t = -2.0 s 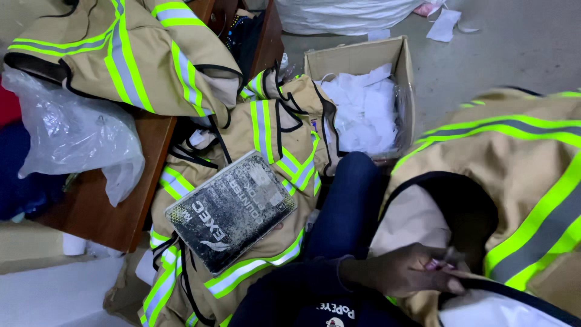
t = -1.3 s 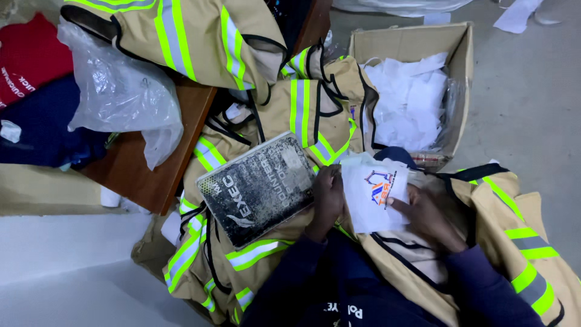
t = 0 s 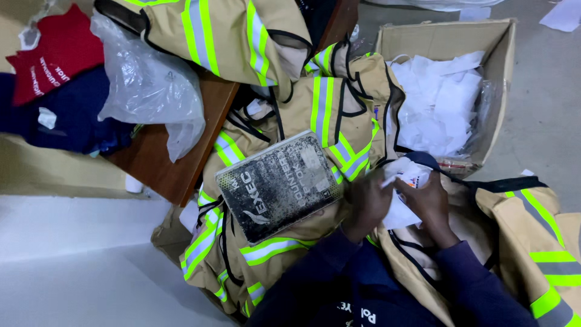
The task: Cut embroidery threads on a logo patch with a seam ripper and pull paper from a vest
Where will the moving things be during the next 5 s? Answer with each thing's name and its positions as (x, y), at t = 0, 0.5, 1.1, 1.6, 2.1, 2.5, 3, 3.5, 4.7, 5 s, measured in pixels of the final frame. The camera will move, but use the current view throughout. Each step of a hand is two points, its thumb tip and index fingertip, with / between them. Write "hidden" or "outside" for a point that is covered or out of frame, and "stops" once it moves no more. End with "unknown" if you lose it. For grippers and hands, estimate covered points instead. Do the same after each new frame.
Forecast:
tan reflective vest with embroidered logo: (486, 245) (492, 248) (492, 248) (492, 253) (497, 254) (495, 255) (493, 254) (495, 254) (496, 249) (496, 254)
large piece of white backing paper: (401, 186) (428, 216) (404, 195) (408, 195) (421, 194) (417, 190) (412, 186) (418, 187) (426, 205) (426, 221)
left hand: (392, 186)/(386, 185) (443, 225)/(428, 231) (401, 195)/(399, 197) (408, 192)/(401, 186) (430, 189)/(421, 178) (415, 162)/(413, 167) (418, 168)/(417, 165) (427, 186)/(425, 170) (436, 217)/(438, 222) (433, 243)/(425, 240)
right hand: (394, 185)/(428, 179) (463, 207)/(474, 197) (434, 207)/(430, 198) (434, 212)/(431, 196) (442, 213)/(451, 174) (444, 195)/(452, 175) (459, 191)/(450, 180) (458, 184)/(454, 182) (429, 192)/(447, 168) (434, 173)/(448, 166)

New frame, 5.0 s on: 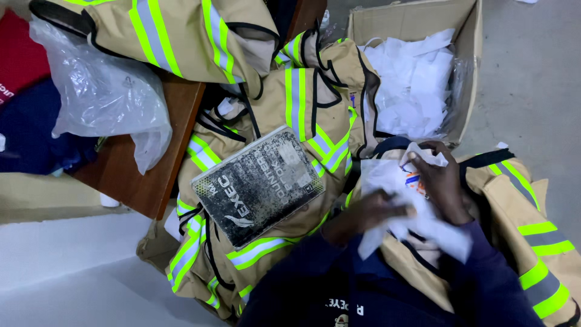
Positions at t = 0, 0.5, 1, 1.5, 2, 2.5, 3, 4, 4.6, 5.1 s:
tan reflective vest with embroidered logo: (472, 232) (467, 226) (467, 232) (465, 220) (463, 208) (459, 216) (467, 229) (460, 230) (470, 235) (472, 231)
large piece of white backing paper: (404, 207) (403, 191) (397, 188) (319, 108) hidden hidden hidden hidden hidden hidden
small white backing paper scrap: hidden hidden hidden (399, 187) (399, 187) (399, 187) (396, 206) hidden hidden hidden
left hand: (411, 230)/(404, 226) (399, 189)/(401, 181) (398, 217)/(406, 214) (320, 94)/(326, 99) (415, 64)/(401, 77) (409, 80)/(411, 80) (409, 198)/(408, 194) (422, 95)/(408, 98) (443, 190)/(427, 166) (424, 176)/(420, 166)
right hand: (409, 158)/(421, 150) (409, 155)/(419, 151) (417, 155)/(420, 152) (444, 143)/(448, 144) (438, 149)/(441, 149) (434, 159)/(454, 148) (440, 184)/(476, 158) (437, 182)/(456, 156) (442, 188)/(445, 186) (449, 192)/(449, 200)

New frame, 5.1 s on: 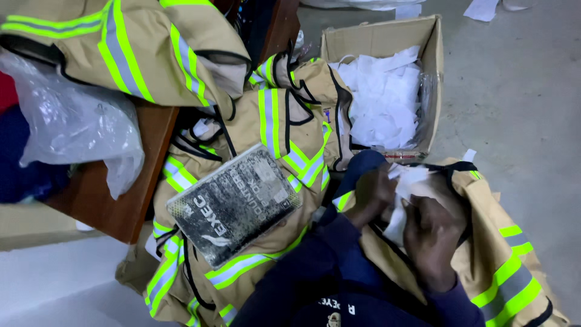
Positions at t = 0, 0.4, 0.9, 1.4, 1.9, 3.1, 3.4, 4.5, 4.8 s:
tan reflective vest with embroidered logo: (445, 241) (439, 232) (435, 219) (441, 241) (455, 247) (452, 243) (457, 239) (462, 247) (460, 241)
white backing paper strip: (409, 186) (446, 108) (406, 127) hidden hidden hidden hidden hidden hidden
white backing paper strip: hidden (404, 207) (404, 207) (404, 207) (404, 207) (410, 220) (418, 217) (381, 217) (347, 168)
left hand: (398, 189)/(395, 180) (384, 167)/(383, 162) (377, 161)/(383, 156) (390, 194)/(397, 174) (396, 186)/(403, 185) (408, 214)/(404, 211) (429, 215)/(414, 225) (398, 229)/(404, 224) (343, 183)/(342, 195)
right hand: (420, 205)/(420, 212) (446, 119)/(451, 128) (426, 148)/(424, 160) (401, 196)/(399, 195) (414, 193)/(407, 194) (416, 206)/(417, 213) (414, 196)/(421, 213) (429, 230)/(418, 221) (420, 235)/(430, 237)

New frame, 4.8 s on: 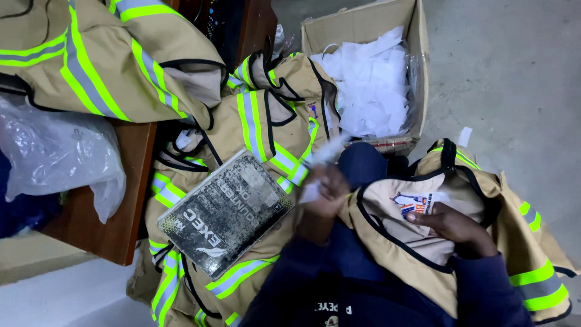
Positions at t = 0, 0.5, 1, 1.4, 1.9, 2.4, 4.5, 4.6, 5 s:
tan reflective vest with embroidered logo: (449, 227) (450, 231) (456, 225) (450, 225) (443, 215) (455, 230) (338, 242) stops
small metal thread-cutting blade: hidden hidden hidden hidden (360, 66) hidden (261, 235) (268, 249) (249, 264)
left hand: (325, 178)/(325, 190) (404, 183)/(406, 169) (425, 163)/(423, 159) (366, 106)/(367, 119) (368, 74)/(369, 67) (417, 185)/(421, 168) (277, 235)/(287, 243) (281, 244)/(291, 245) (264, 253)/(268, 248)
right hand: (409, 223)/(419, 224) (405, 203)/(408, 198) (399, 194)/(412, 204) (406, 201)/(416, 215) (408, 198)/(415, 211) (408, 194)/(410, 207) unknown

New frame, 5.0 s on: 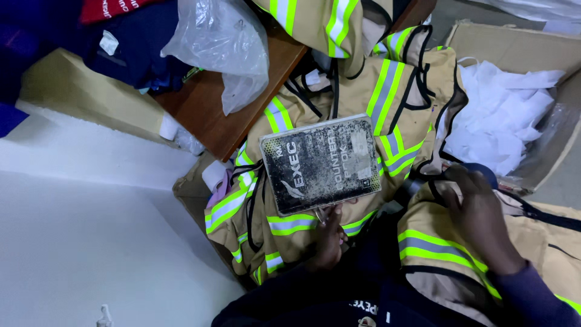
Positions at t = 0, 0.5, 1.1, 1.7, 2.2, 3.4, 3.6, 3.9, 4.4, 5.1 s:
tan reflective vest with embroidered logo: (490, 250) (490, 250) (490, 250) (490, 250) (490, 250) (549, 247) (524, 257) (554, 270) (545, 270) (552, 270)
worn black EXEC counter book: (320, 164) (330, 176) (239, 121) (234, 104) (229, 104) stops
tan reflective vest: (390, 111) (390, 111) (390, 111) (388, 117) (390, 121) (354, 122) stops
left hand: (341, 214)/(343, 211) (332, 211)/(333, 222) (217, 151)/(219, 161) (209, 139)/(204, 149) (336, 156)/(336, 152) outside unknown
right hand: (444, 195)/(441, 180) (371, 186)/(363, 177) (263, 139)/(260, 133) (338, 151)/(345, 135) (418, 148)/(408, 135) outside outside (527, 312)/(529, 305) outside (558, 318)/(551, 291)

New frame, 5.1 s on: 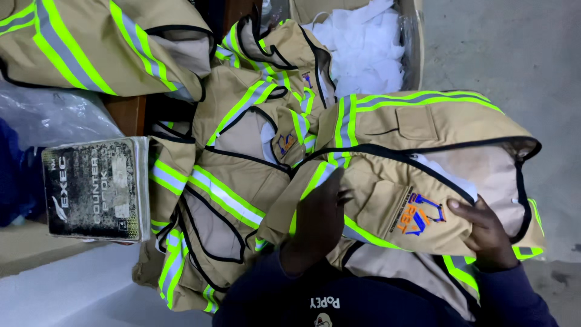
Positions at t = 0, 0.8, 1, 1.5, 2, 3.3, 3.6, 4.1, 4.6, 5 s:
tan reflective vest with embroidered logo: (409, 182) (420, 175) (419, 175) (421, 174) (416, 174) (408, 175) (407, 173) (404, 176) stops
small metal thread-cutting blade: hidden (425, 217) (427, 216) (428, 219) (429, 215) (422, 215) (421, 213) (424, 216) (411, 211) (410, 210)
left hand: (348, 206)/(353, 177) (416, 229)/(425, 213) (417, 228)/(427, 211) (420, 228)/(432, 212) (419, 224)/(431, 209) (415, 228)/(418, 208) (416, 229)/(420, 211) (420, 231)/(420, 216) (406, 227)/(404, 214) (409, 227)/(406, 215)
right hand: (449, 208)/(439, 187) (444, 226)/(435, 192) (444, 225)/(436, 190) (445, 226)/(439, 191) (444, 226)/(441, 192) (444, 226)/(435, 194) (444, 225)/(435, 196) (444, 226)/(436, 196) (445, 229)/(435, 194) (440, 227)/(432, 189)

